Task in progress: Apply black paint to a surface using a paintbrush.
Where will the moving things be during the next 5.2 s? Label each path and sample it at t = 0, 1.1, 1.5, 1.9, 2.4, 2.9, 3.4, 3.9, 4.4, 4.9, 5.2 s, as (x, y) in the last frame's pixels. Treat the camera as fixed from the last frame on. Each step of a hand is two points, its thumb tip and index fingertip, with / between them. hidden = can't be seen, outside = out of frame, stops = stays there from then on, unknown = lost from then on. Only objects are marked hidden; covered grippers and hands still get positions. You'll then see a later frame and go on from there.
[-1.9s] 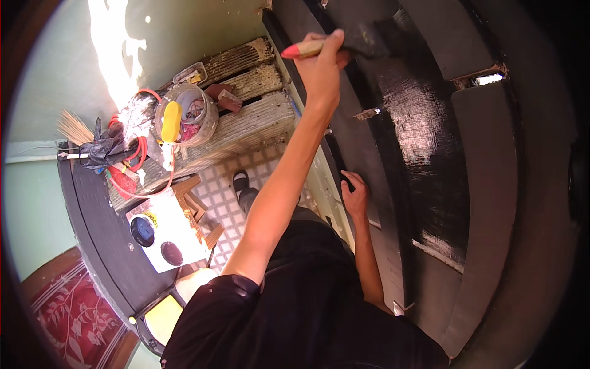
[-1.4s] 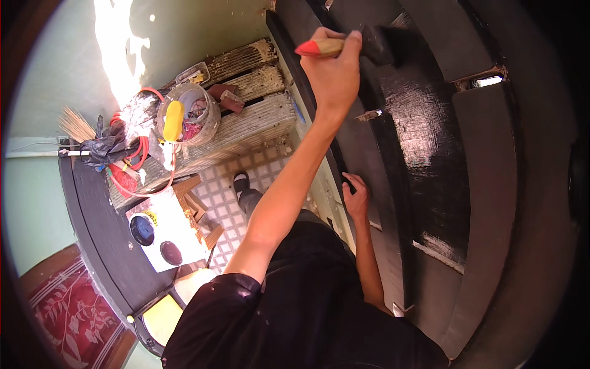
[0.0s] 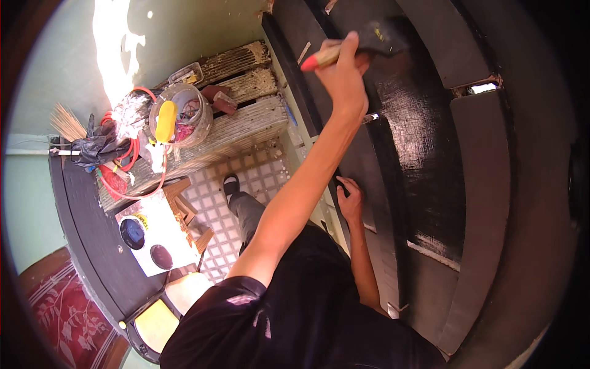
paintbrush with red-tipped wooden handle: (352, 46) (328, 49) (327, 40) (250, 102) (224, 112) (279, 114) (303, 119) (353, 47) (334, 53) (336, 49) (345, 43)
left hand: (349, 36)/(345, 49) (326, 41)/(318, 51) (325, 34)/(319, 47) (251, 93)/(243, 100) (225, 110)/(224, 115) (277, 140)/(277, 111) (290, 28)/(301, 11) outside stops

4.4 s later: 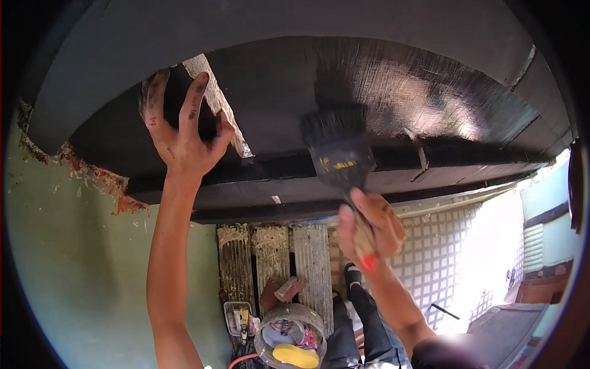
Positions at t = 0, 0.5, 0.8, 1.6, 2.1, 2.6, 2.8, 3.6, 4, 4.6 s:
paintbrush with red-tipped wooden handle: (348, 184) (353, 183) (347, 165) (349, 159) (355, 193) (389, 173) (409, 163) (411, 188) (367, 153) (363, 156)
right hand: (344, 204)/(357, 187) (346, 207)/(361, 182) (340, 189)/(353, 169) (339, 189)/(352, 167) (349, 209)/(356, 194) (378, 177)/(382, 156) (401, 170)/(400, 150) (404, 186)/(405, 163) (365, 160)/(370, 139) (362, 170)/(353, 148)

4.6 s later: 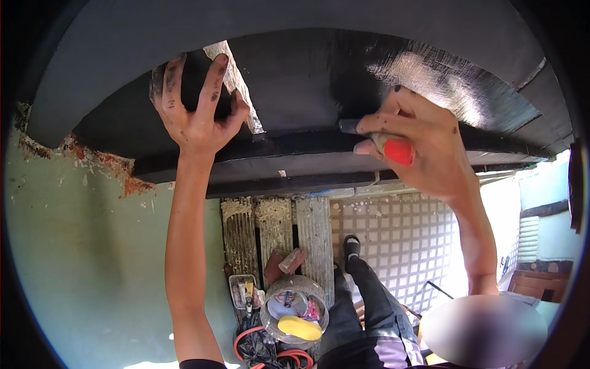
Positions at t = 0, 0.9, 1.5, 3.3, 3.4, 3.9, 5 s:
paintbrush with red-tipped wooden handle: (376, 137) (381, 128) (356, 139) (338, 170) (339, 160) (350, 134) (320, 189)
right hand: (374, 150)/(368, 129) (357, 133)/(365, 112) (334, 182)/(328, 183) (315, 185)/(311, 175) (316, 179)/(313, 168) (325, 163)/(322, 148) (307, 204)/(299, 203)

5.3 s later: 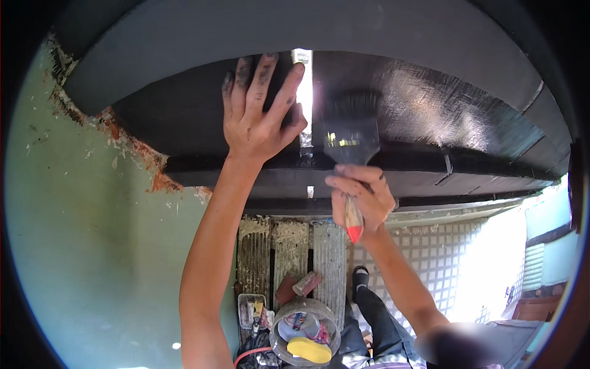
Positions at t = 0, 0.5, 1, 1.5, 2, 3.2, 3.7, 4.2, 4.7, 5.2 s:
paintbrush with red-tipped wooden handle: (352, 164) (345, 185) (356, 190) (358, 191) (378, 207) (352, 163) (421, 248) (432, 309) (315, 259) (343, 145)
right hand: (340, 187)/(333, 183) (331, 204)/(329, 196) (334, 213)/(333, 205) (330, 218)/(329, 211) (362, 214)/(354, 201) (332, 152)/(315, 118) (402, 258)/(401, 245) (414, 333)/(422, 315) (425, 288)/(414, 271) (427, 269)/(416, 267)

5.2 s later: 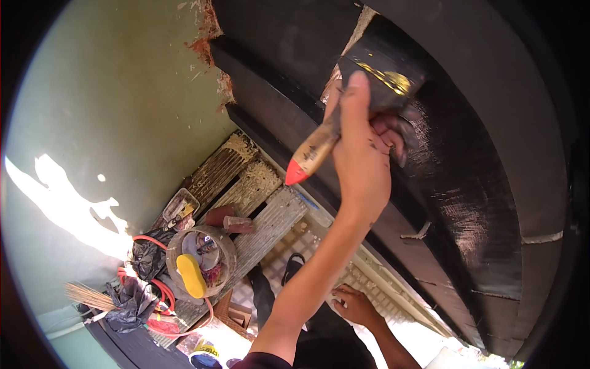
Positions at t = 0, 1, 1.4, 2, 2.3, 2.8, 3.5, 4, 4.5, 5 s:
paintbrush with red-tipped wooden handle: (350, 106) (330, 104) (318, 135) (312, 167) (377, 152) (356, 157) (316, 129) (307, 136) (304, 151) (337, 153)
left hand: (356, 80)/(375, 85) (340, 81)/(352, 87) (318, 120)/(333, 126) (329, 146)/(329, 176) (385, 136)/(375, 160) (370, 141)/(362, 166) (332, 109)/(343, 138) (321, 112)/(333, 137) (316, 121)/(329, 147) (345, 120)/(354, 141)
right hand: (336, 303)/(329, 292) (340, 303)/(332, 293) (341, 299)/(337, 291) (342, 294)/(336, 285) (348, 293)/(341, 284) (350, 292)/(341, 284) (349, 292)/(341, 284) (351, 290)/(344, 281) (358, 263)/(351, 254) (352, 278)/(343, 269)

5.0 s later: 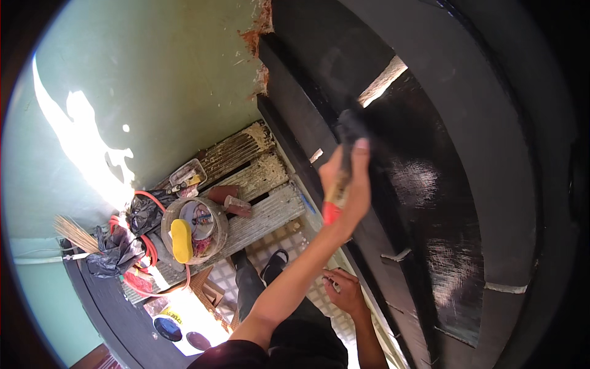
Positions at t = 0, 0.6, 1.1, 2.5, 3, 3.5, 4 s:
paintbrush with red-tipped wooden handle: (344, 166) (340, 128) (285, 95) (276, 134) (166, 267) (208, 334) outside
left hand: (358, 141)/(360, 161) (362, 119)/(354, 147) (299, 86)/(299, 100) (284, 120)/(295, 143) (167, 262)/(171, 252) (207, 333)/(209, 337) outside
right hand: (327, 282)/(322, 272) (326, 282)/(320, 272) (320, 285)/(315, 274) (269, 294)/(268, 279) (239, 278)/(229, 272) (210, 362)/(190, 362) outside

